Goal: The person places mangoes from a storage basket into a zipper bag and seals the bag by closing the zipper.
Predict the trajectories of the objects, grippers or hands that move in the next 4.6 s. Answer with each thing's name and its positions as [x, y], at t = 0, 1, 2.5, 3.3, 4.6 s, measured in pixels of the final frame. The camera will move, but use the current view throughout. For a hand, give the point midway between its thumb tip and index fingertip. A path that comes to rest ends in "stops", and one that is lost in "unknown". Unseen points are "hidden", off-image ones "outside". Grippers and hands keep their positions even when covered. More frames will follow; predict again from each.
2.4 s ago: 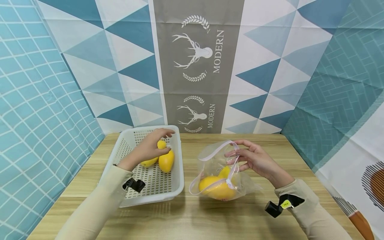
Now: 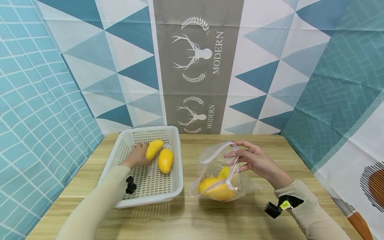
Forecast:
large long yellow mango: [154, 150] [152, 145] [169, 133] [189, 151] [204, 166]
left hand: [145, 154] [144, 148] [161, 136] [178, 155] [195, 169]

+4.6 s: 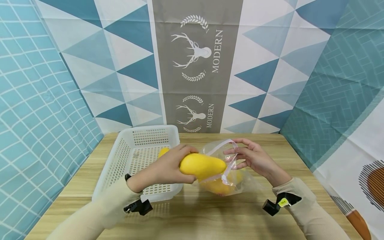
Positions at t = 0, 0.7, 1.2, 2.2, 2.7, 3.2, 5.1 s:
large long yellow mango: [203, 165] [208, 166] [211, 164] [218, 163] stops
left hand: [195, 168] [203, 170] [206, 168] [203, 161] [198, 154] [184, 143] [164, 159]

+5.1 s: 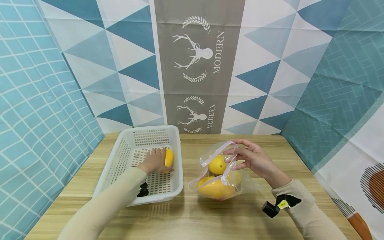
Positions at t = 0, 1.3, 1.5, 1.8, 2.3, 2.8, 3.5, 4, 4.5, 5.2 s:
smaller orange-yellow mango: [168, 159] [167, 157] [167, 156] [166, 156] [164, 156] [162, 149] [170, 145] [177, 146] [188, 155] [201, 167]
left hand: [164, 160] [161, 159] [160, 159] [160, 159] [158, 159] [157, 151] [164, 148] [172, 149] [182, 158] [198, 170]

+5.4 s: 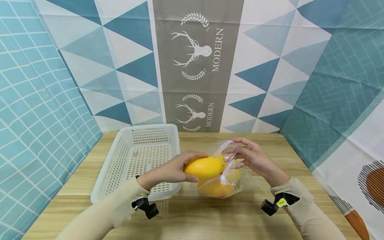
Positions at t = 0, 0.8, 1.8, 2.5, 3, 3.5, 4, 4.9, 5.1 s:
large long yellow mango: [221, 161] [221, 161] [221, 161] [221, 161] [221, 161] [216, 163] [213, 157] [202, 148] [201, 150]
smaller orange-yellow mango: [203, 168] [212, 166] hidden hidden hidden hidden hidden hidden hidden
clear zipper bag with pink print: [221, 171] [222, 171] [223, 171] [222, 172] [222, 172] [221, 171] [218, 167] [208, 163] [207, 163]
left hand: [201, 170] [208, 168] [210, 172] [198, 177] [189, 187] [188, 185] [187, 169] [189, 142] [189, 140]

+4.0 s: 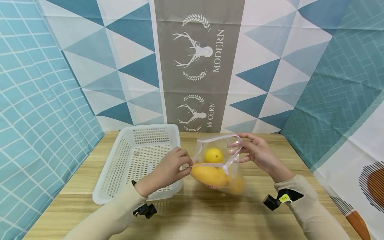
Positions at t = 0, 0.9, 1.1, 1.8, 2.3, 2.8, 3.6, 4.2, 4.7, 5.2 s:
large long yellow mango: [214, 157] [203, 148] [201, 149] [200, 151] [200, 152] [200, 152] [199, 152] [200, 152] [201, 153] [203, 156]
clear zipper bag with pink print: [218, 167] [209, 163] [207, 163] [206, 164] [206, 165] [205, 165] [205, 165] [205, 165] [206, 165] [211, 167]
left hand: [188, 169] [190, 142] [190, 140] [189, 142] [187, 143] [184, 145] [183, 145] [183, 145] [185, 145] [189, 151]
right hand: [233, 141] [225, 134] [225, 134] [223, 135] [226, 133] [233, 133] [228, 155] [225, 160] [228, 159] [236, 154]

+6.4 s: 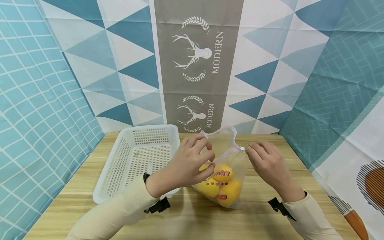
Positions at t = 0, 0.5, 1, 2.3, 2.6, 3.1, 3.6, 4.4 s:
left hand: [209, 163] [228, 155] [235, 149] [236, 153] [234, 153] [230, 153] [226, 152] [218, 153]

